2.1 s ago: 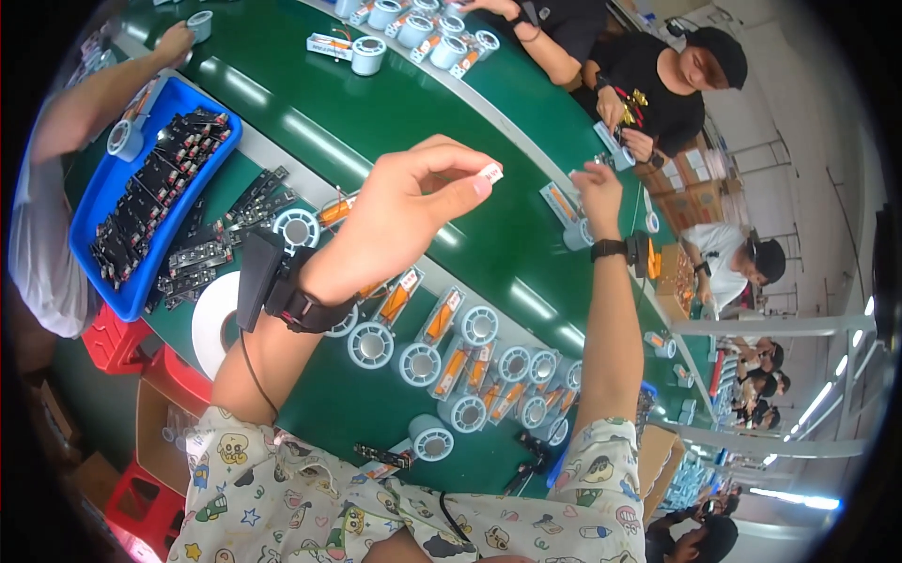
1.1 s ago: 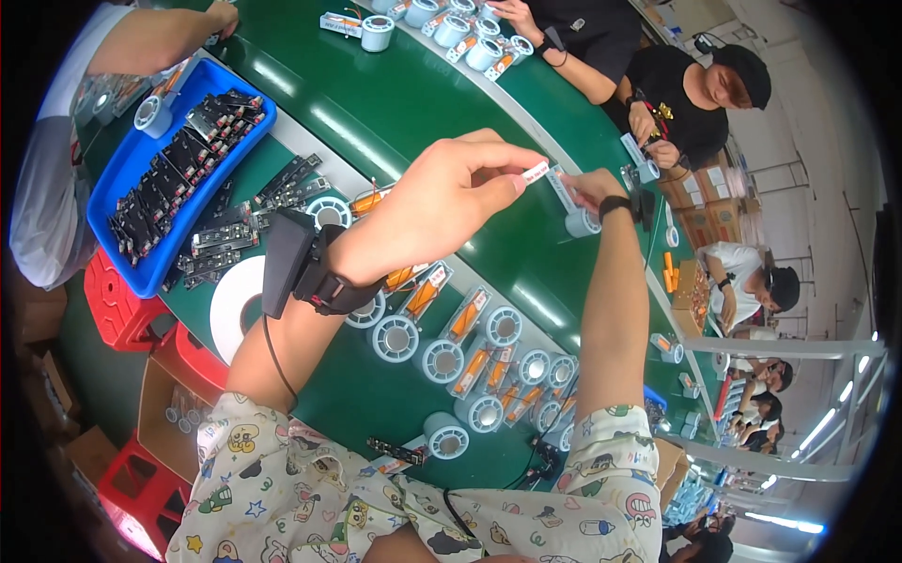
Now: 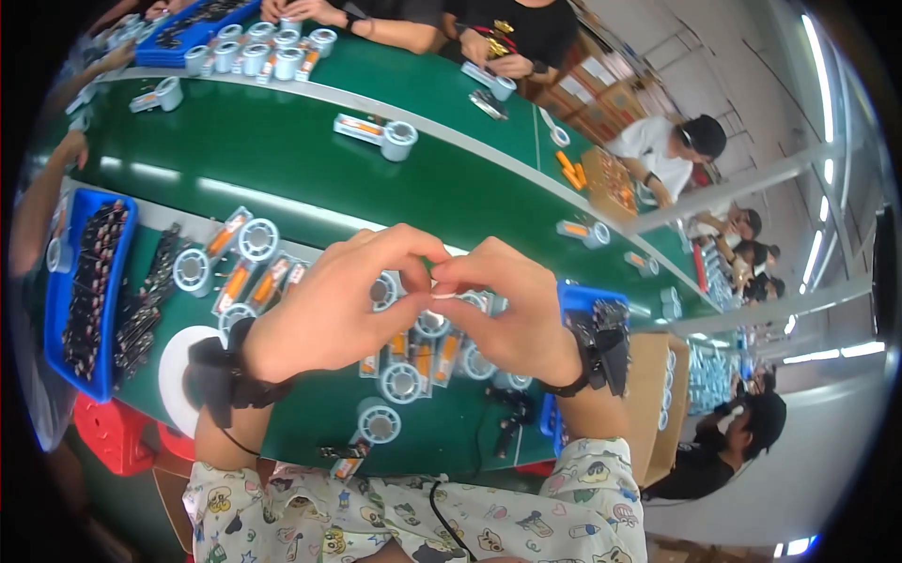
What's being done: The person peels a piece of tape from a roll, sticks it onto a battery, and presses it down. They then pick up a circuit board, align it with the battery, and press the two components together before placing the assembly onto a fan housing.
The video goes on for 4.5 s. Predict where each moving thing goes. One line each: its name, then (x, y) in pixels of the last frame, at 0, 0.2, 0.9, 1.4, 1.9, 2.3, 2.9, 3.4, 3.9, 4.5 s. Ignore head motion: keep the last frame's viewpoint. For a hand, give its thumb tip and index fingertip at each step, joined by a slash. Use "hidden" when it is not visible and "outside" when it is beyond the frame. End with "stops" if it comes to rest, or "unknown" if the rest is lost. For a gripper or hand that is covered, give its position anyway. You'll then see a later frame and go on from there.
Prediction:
white tape strip with red print: (437, 293) (449, 319) (382, 382) (422, 385) (410, 288) (446, 254) (643, 196) (540, 285) (506, 352) (421, 245)
left hand: (418, 305)/(434, 267) (427, 322)/(444, 290) (365, 401)/(389, 378) (405, 409)/(441, 381) (368, 308)/(391, 239) (417, 276)/(424, 228) (431, 328)/(455, 313) (478, 325)/(488, 288) (487, 353)/(497, 326) (421, 259)/(413, 221)
right hand: (436, 304)/(437, 284) (480, 371)/(485, 377) (554, 219)/(560, 209) (540, 212)/(550, 209) (531, 192)/(536, 186) (430, 278)/(436, 237) (633, 205)/(636, 200) (551, 292)/(554, 278) (506, 366)/(515, 358) (593, 226)/(602, 215)

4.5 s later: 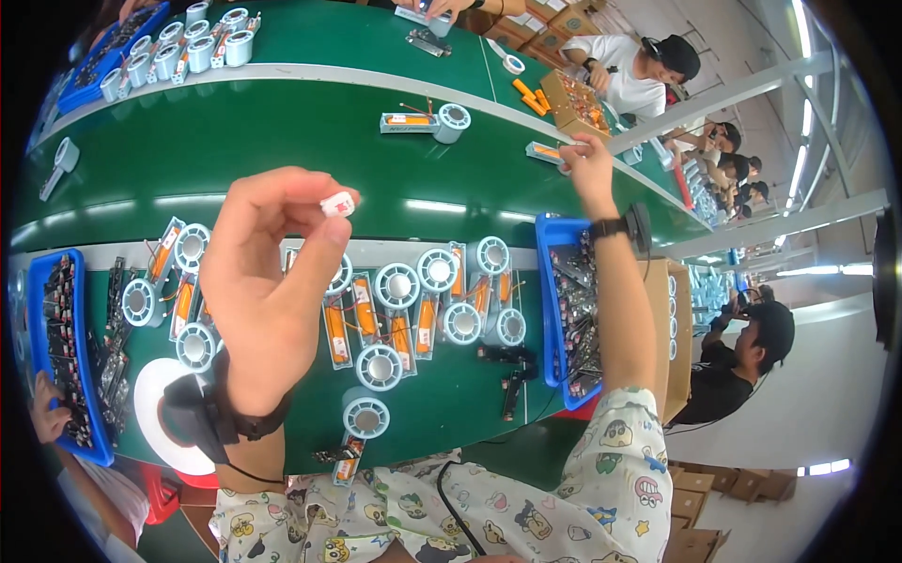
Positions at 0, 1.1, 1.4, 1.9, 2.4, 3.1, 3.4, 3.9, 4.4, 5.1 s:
black circuit board: (335, 455) (335, 455) (335, 455) (335, 455) (335, 455) (340, 442) (344, 451) (341, 441) (338, 433) (338, 434)
white tape strip with red print: (337, 205) (366, 233) (343, 235) (367, 232) (424, 247) (486, 452) hidden hidden hidden hidden
left hand: (341, 223)/(319, 177) (360, 270)/(359, 220) (335, 275)/(343, 229) (355, 261)/(371, 212) (395, 318)/(410, 244) (357, 457)/(331, 432) (364, 453)/(345, 424) (350, 452)/(340, 423) (351, 429)/(334, 414) (340, 448)/(338, 415)
right hand: (561, 147)/(570, 135) (507, 140)/(515, 128) (491, 140)/(500, 130) (490, 137)/(496, 140) (447, 257)/(439, 221) (485, 459)/(493, 456) (407, 469)/(408, 467) (388, 458)/(383, 462) (393, 463)/(391, 465) (388, 466)/(383, 464)

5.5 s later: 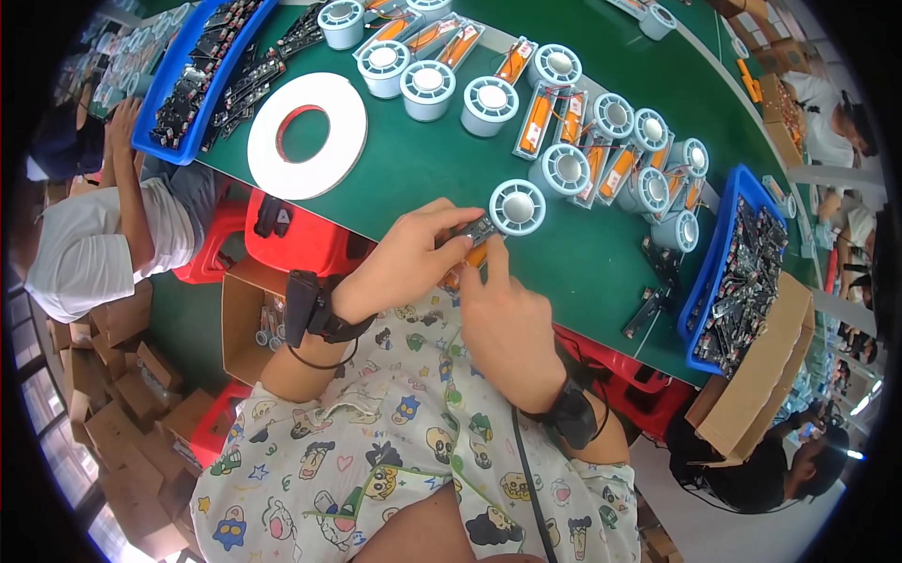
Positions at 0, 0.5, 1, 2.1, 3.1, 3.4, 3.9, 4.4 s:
light blue fan housing with orange battery: (505, 222) (502, 229) (506, 222) (509, 221) (516, 206) (510, 209) (506, 199) (615, 82)
black circuit board: (475, 232) (470, 230) (474, 235) (481, 253) (488, 234) (481, 235) (476, 226) (586, 62)
left hand: (463, 244)/(481, 217) (462, 233)/(483, 214) (468, 237)/(486, 221) (468, 251)/(469, 228) (472, 271)/(478, 236) (472, 277)/(476, 239) (469, 270)/(470, 230) (542, 127)/(575, 53)
right hand: (484, 295)/(482, 284) (478, 301)/(479, 292) (477, 297)/(482, 285) (505, 287)/(512, 282) (741, 117)/(743, 112) (717, 116)/(723, 113) (717, 106)/(720, 102) (610, 113)/(611, 67)

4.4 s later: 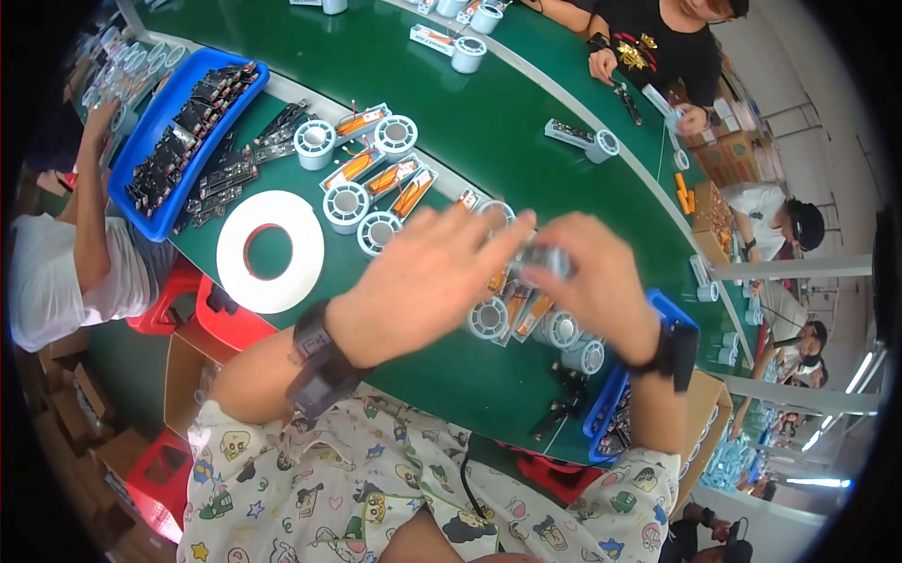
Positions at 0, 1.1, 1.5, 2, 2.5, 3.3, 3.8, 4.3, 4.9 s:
white foam tape roll: (269, 252) (399, 255) (484, 250) (532, 237) (569, 241) (580, 175) (588, 178) (586, 164) (575, 204)
light blue fan housing with orange battery: (543, 262) (500, 83) stops
black circuit board: (519, 258) (468, 63) stops
left hand: (473, 303)/(512, 247) (372, 363)/(329, 309) (527, 367)/(556, 289) (564, 339)/(605, 264) (591, 315)/(630, 256) (614, 204)/(609, 150) (620, 217)/(621, 160) (617, 219)/(631, 159) (622, 264)/(626, 210)
right hand: (535, 279)/(545, 237) (455, 324)/(458, 266) (548, 361)/(587, 333) (595, 337)/(618, 332) (632, 322)/(651, 325) (666, 210)/(673, 210) (653, 202)/(660, 207) (654, 196)/(664, 194) (624, 272)/(644, 247)

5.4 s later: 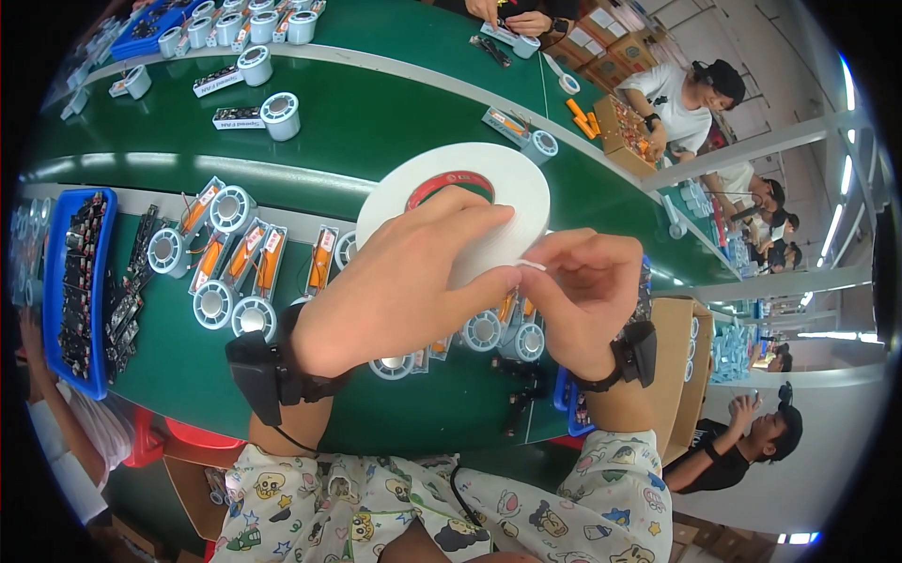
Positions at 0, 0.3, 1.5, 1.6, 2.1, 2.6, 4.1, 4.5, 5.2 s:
white foam tape roll: (451, 218) (505, 248) (121, 397) (152, 414) (206, 396) (221, 387) stops
small white tape piece: (533, 265) (519, 349) (523, 413) (484, 421) (455, 426) (448, 426) (443, 424) (427, 418) (447, 422)
left hand: (499, 278)/(499, 218) (492, 302)/(525, 247) (186, 404)/(137, 390) (191, 409)/(152, 396) (242, 396)/(213, 371) (260, 390)/(238, 361) (266, 395)/(248, 367) (267, 396)/(249, 368) (357, 397)/(356, 372)
right hand: (523, 279)/(551, 279) (530, 361)/(583, 354) (496, 414)/(524, 393) (464, 425)/(485, 403) (441, 429)/(446, 410) (443, 428)/(447, 406) (424, 426)/(430, 409) (420, 424)/(425, 409) (427, 423)/(440, 416)

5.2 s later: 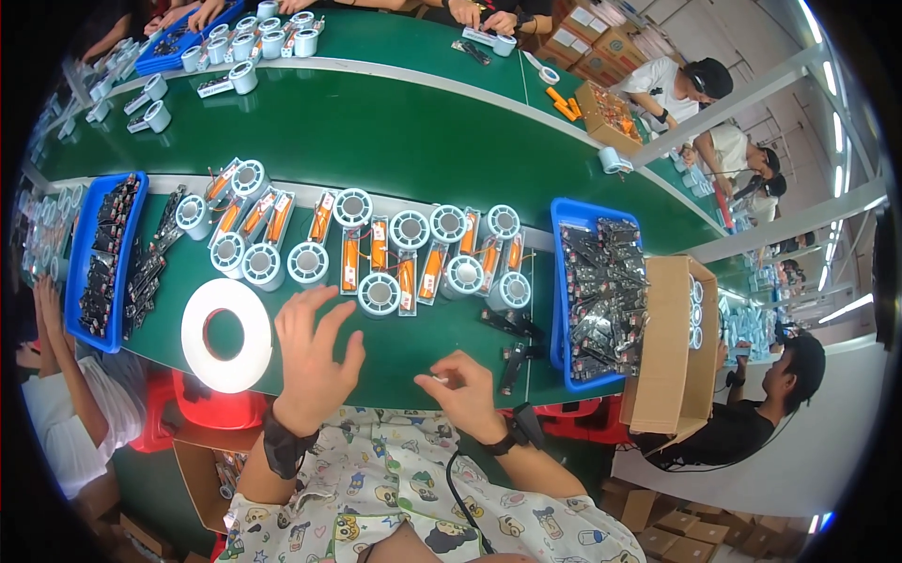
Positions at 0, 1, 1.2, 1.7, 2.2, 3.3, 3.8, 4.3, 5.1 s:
light blue fan housing with orange battery: (512, 280) (518, 278) (521, 287) (402, 451) (427, 469) (421, 348) stops
black circuit board: hidden hidden hidden (519, 293) (519, 293) (496, 312) (444, 380) (434, 395) (379, 381)
small white tape piece: (440, 377) hidden hidden (454, 350) (466, 357) hidden (470, 351) (438, 366) (398, 367)
left hand: (347, 335)/(345, 304) (510, 301)/(530, 283) (508, 316)/(530, 294) (353, 396)/(402, 400) (428, 455)/(447, 433) (427, 368)/(434, 346) (416, 388)/(423, 372) (413, 407)/(423, 392) (383, 390)/(384, 366)
right hand: (420, 378)/(433, 370) (443, 359)/(448, 350) (441, 358)/(449, 349) (452, 354)/(454, 341) (459, 377)/(473, 353) (497, 328)/(510, 308) (447, 386)/(480, 346) (442, 398)/(471, 359) (401, 385)/(398, 375)

